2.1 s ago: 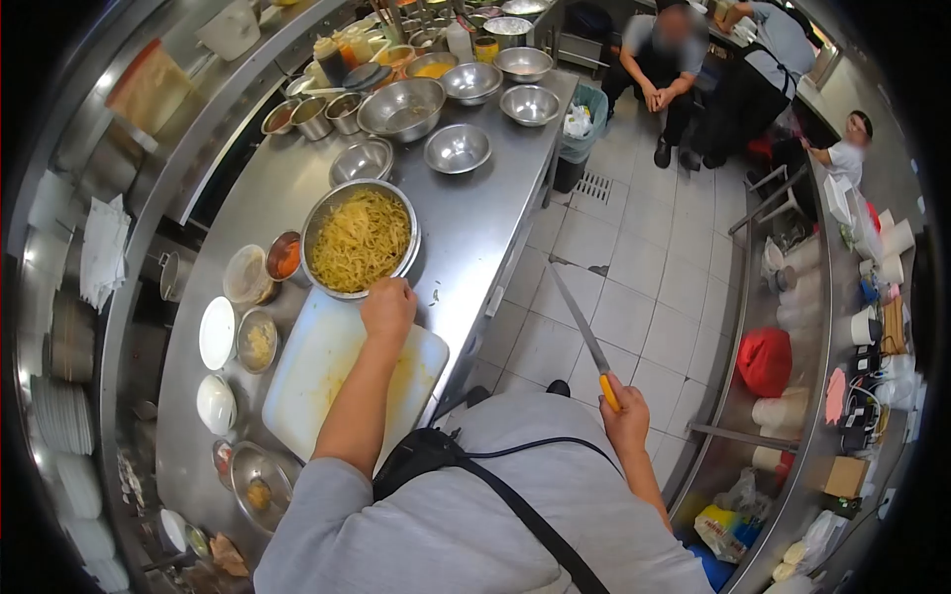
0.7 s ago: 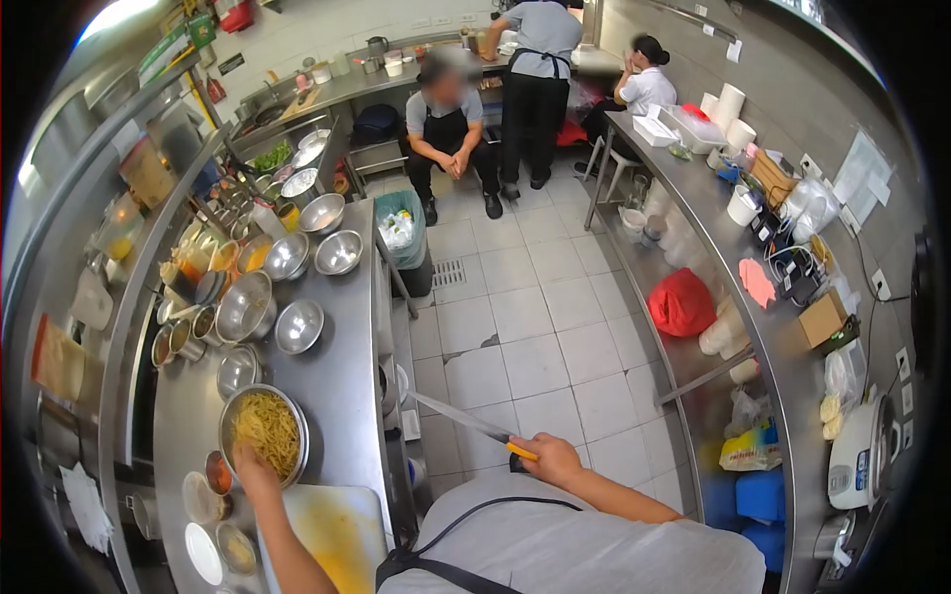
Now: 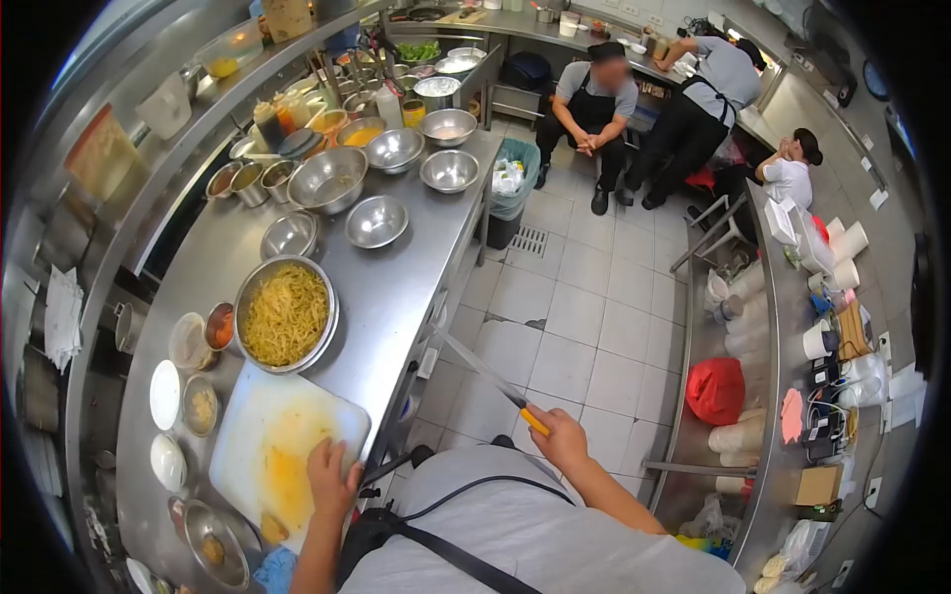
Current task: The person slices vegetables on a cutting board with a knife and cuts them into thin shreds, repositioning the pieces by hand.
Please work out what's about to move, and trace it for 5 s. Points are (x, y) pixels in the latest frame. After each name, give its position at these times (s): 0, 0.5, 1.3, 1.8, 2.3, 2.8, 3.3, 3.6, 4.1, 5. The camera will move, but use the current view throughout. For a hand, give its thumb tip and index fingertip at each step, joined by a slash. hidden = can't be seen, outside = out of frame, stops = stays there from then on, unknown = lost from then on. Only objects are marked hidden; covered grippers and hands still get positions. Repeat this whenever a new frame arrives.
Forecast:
yellow-handled chef's knife: (498, 383) (521, 357) (564, 370) (544, 376) (532, 387) (490, 357) (401, 464) (331, 477) (345, 470) (300, 467)
yellow-green pickled vegetable chunk: (273, 527) (273, 527) (273, 527) (273, 527) (273, 527) (273, 527) (270, 518) (277, 478) (275, 479) (283, 471)
left hand: (352, 460)/(343, 442) (296, 464)/(293, 456) (305, 474)/(302, 476) (181, 332)/(167, 325) (329, 341)/(324, 336) (306, 423)/(284, 404) (283, 524)/(261, 512) (287, 492)/(260, 475) (285, 484)/(248, 472) (279, 472)/(267, 467)
right hand: (533, 427)/(530, 403) (552, 405)/(551, 381) (582, 410)/(581, 387) (571, 412)/(570, 389) (560, 429)/(558, 406) (526, 419)/(526, 392) (430, 482)/(418, 460) (391, 502)/(375, 481) (384, 488)/(366, 462) (362, 481)/(335, 463)

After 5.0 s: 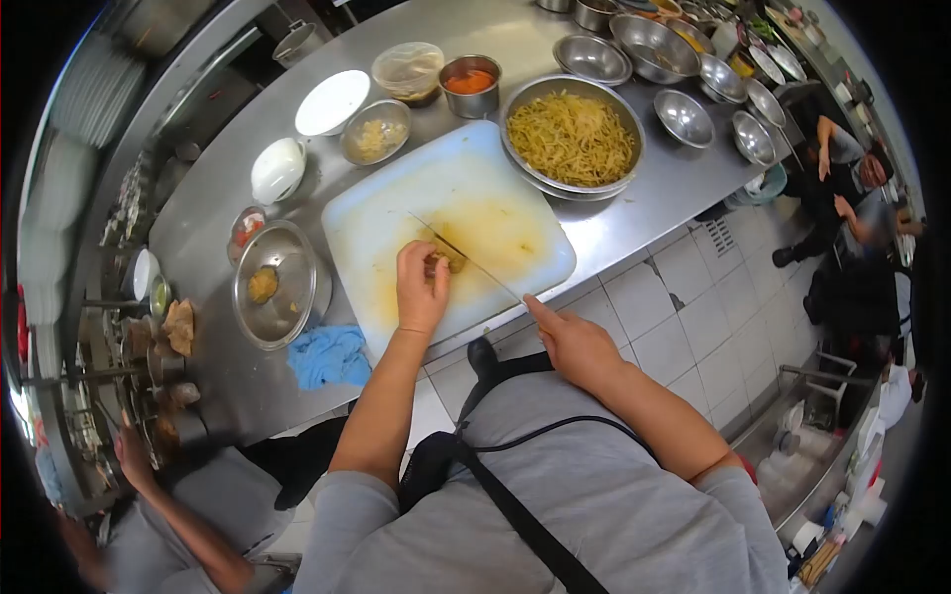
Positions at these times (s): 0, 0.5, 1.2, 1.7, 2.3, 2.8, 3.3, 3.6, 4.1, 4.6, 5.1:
yellow-handled chef's knife: (484, 270) (545, 264) (545, 262) (542, 279) (503, 301) (603, 305) (590, 294) (588, 297) (558, 310) (527, 286) (520, 302)
yellow-green pickled vegetable chunk: (447, 258) (489, 244) (498, 242) (498, 241) (498, 227) (435, 203) (420, 250) (436, 259) (464, 276) stops
thin yellow vegetable slice: hidden hidden hidden hidden hidden (487, 240) (490, 238) (485, 212) stops
left hand: (446, 257)/(436, 243) (493, 253)/(484, 217) (513, 276)/(501, 222) (525, 292)/(501, 222) (522, 268)/(499, 207) (450, 207)/(434, 183) (482, 237)/(471, 228) (476, 202)/(465, 186) (479, 281)/(454, 245) (496, 303)/(458, 255) (508, 314)/(458, 256)
right hand: (546, 333)/(531, 294) (573, 320)/(573, 283) (567, 297)/(562, 265) (568, 314)/(561, 281) (528, 326)/(519, 293) (642, 362)/(638, 330) (616, 348)/(620, 313) (615, 351)/(616, 318) (595, 353)/(590, 321) (559, 316)/(546, 287) (550, 328)/(536, 299)

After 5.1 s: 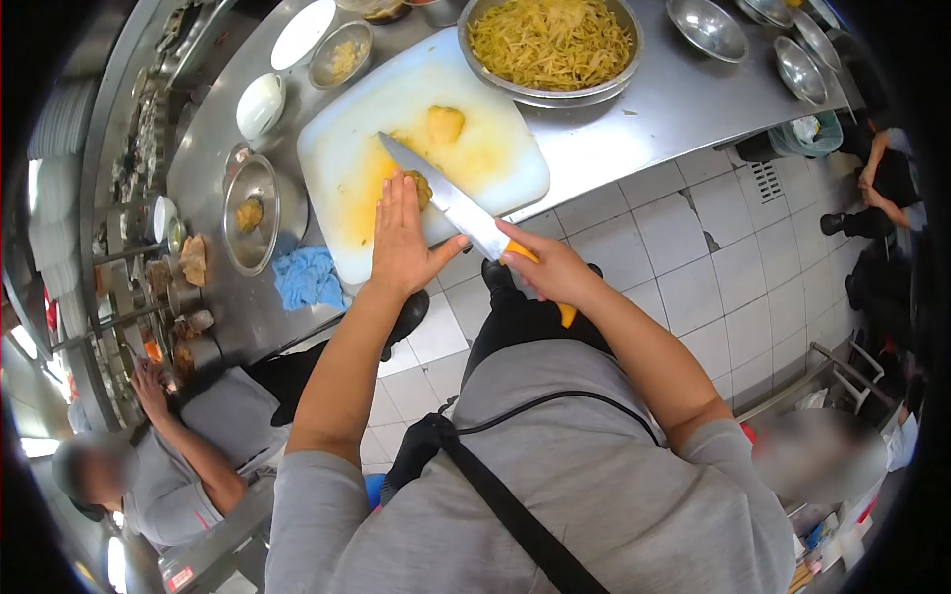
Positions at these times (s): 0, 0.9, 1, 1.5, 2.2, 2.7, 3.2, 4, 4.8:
yellow-handled chef's knife: (475, 224) (442, 255) (428, 254) (584, 248) (559, 228) (499, 230) (479, 215) (479, 241) (491, 265)
yellow-green pickled vegetable chunk: (415, 190) (413, 190) (404, 176) (350, 160) (347, 144) (407, 186) (410, 187) hidden (358, 144)
thin yellow vegetable slice: hidden hidden hidden (409, 185) (439, 131) stops
left hand: (465, 238)/(406, 174) (447, 218)/(405, 173) (416, 190)/(392, 159) (405, 192)/(391, 185) (387, 129)/(369, 106) (420, 196)/(391, 161) (440, 219)/(403, 171) unknown
right hand: (508, 257)/(499, 221) (465, 270)/(451, 232) (461, 283)/(447, 245) (624, 329)/(626, 284) (584, 309)/(597, 267) (540, 281)/(537, 239) (510, 248)/(502, 215) (518, 285)/(510, 248) (558, 309)/(541, 272)

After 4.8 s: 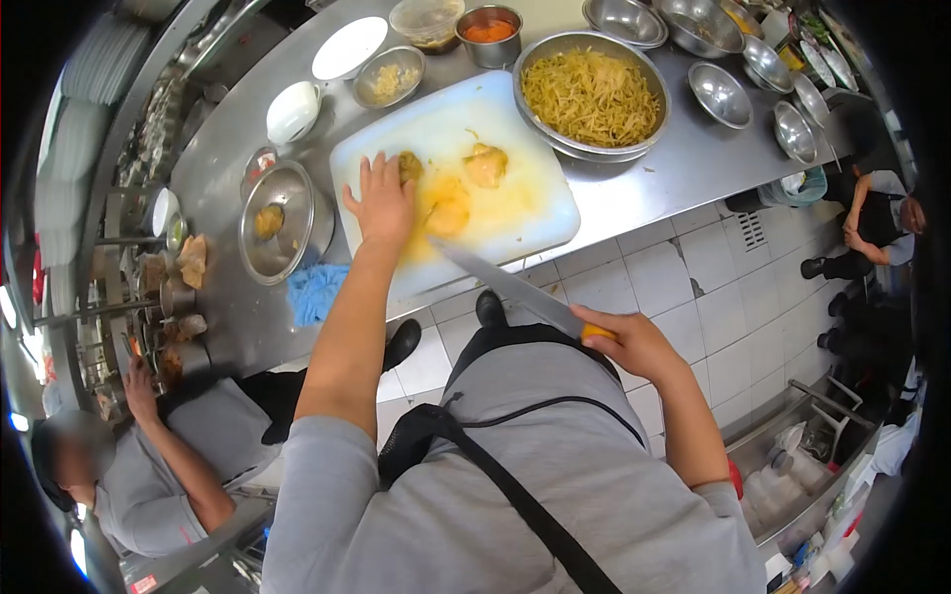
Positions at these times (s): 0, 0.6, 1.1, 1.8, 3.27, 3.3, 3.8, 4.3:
yellow-handled chef's knife: (529, 297) (586, 269) (586, 267) (510, 241) (486, 272) (481, 270) (520, 298) (566, 295)
yellow-green pickled vegetable chunk: (406, 168) (401, 168) (397, 165) (438, 210) (437, 212) (438, 212) (383, 187) (382, 188)
thin yellow vegetable slice: (447, 215) (454, 188) (482, 166) stops
thin yellow vegetable slice: hidden hidden hidden hidden hidden hidden (434, 211) (451, 197)
left hand: (415, 180)/(394, 156) (459, 192)/(454, 181) (430, 159)/(420, 140) (468, 243)/(437, 199) (482, 264)/(431, 200) (482, 264)/(431, 200) (410, 196)/(404, 180) (449, 192)/(446, 180)
right hand: (587, 339)/(573, 305) (607, 340)/(620, 303) (606, 337)/(618, 301) (539, 277)/(533, 245) (514, 308)/(509, 272) (509, 306)/(505, 269) (572, 344)/(563, 305) (592, 365)/(600, 328)

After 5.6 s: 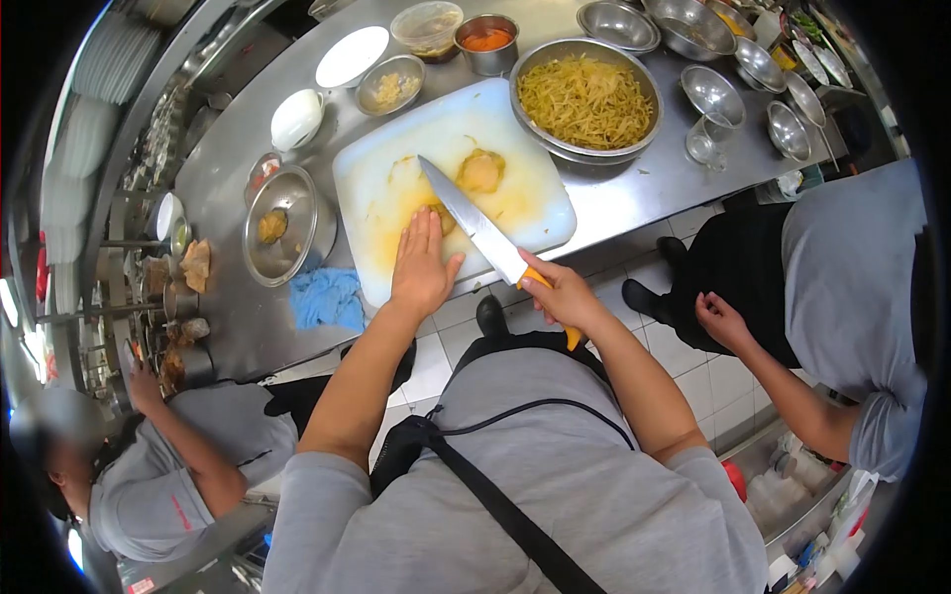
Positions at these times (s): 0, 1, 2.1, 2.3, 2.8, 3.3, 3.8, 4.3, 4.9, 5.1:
yellow-handled chef's knife: (493, 245) (483, 262) (549, 292) (583, 278) (578, 279) (523, 276) (497, 248) (497, 264) (478, 260) (479, 260)
yellow-green pickled vegetable chunk: (437, 220) (438, 219) (400, 193) (400, 193) (400, 193) (435, 229) stops
thin yellow vegetable slice: hidden hidden (418, 227) (435, 227) (480, 172) stops
left hand: (458, 250)/(431, 209) (480, 265)/(429, 210) (413, 217)/(406, 214) (433, 228)/(427, 220) (457, 169)/(445, 140) (453, 238)/(425, 201) (469, 263)/(434, 214) (477, 270)/(434, 213) (467, 264)/(422, 214) (460, 278)/(424, 227)
right hand: (522, 281)/(517, 249) (507, 296)/(503, 263) (599, 352)/(592, 312) (604, 349)/(616, 313) (595, 348)/(609, 314) (564, 325)/(561, 288) (529, 284)/(524, 254) (533, 298)/(525, 267) (507, 291)/(502, 259) (508, 293)/(503, 261)

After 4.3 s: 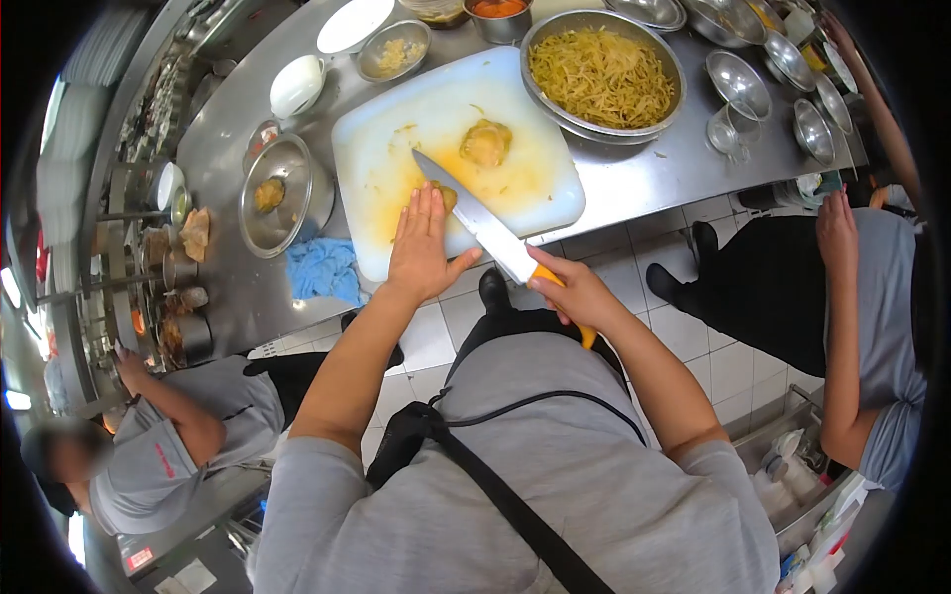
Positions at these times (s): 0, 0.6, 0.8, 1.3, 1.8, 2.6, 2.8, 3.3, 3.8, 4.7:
yellow-handled chef's knife: (498, 242) (478, 238) (479, 237) (479, 261) (508, 280) (573, 263) (558, 256) (499, 223) (504, 246) (487, 243)
yellow-green pickled vegetable chunk: (441, 199) (435, 202) (434, 200) (429, 200) (391, 156) (381, 159) (394, 157) (426, 194) stops
left hand: (477, 247)/(433, 186) (465, 242)/(421, 186) (459, 254)/(422, 200) (457, 253)/(421, 200) (410, 175)/(401, 160) (444, 148)/(434, 121) (407, 161)/(396, 140) (461, 229)/(436, 182) (470, 233)/(434, 182) (460, 244)/(421, 191)
right hand: (534, 281)/(527, 247) (506, 272)/(503, 238) (508, 274)/(504, 239) (513, 301)/(509, 263) (567, 326)/(552, 287) (596, 340)/(611, 304) (592, 337)/(602, 301) (529, 264)/(526, 231) (540, 294)/(536, 258) (527, 287)/(522, 251)

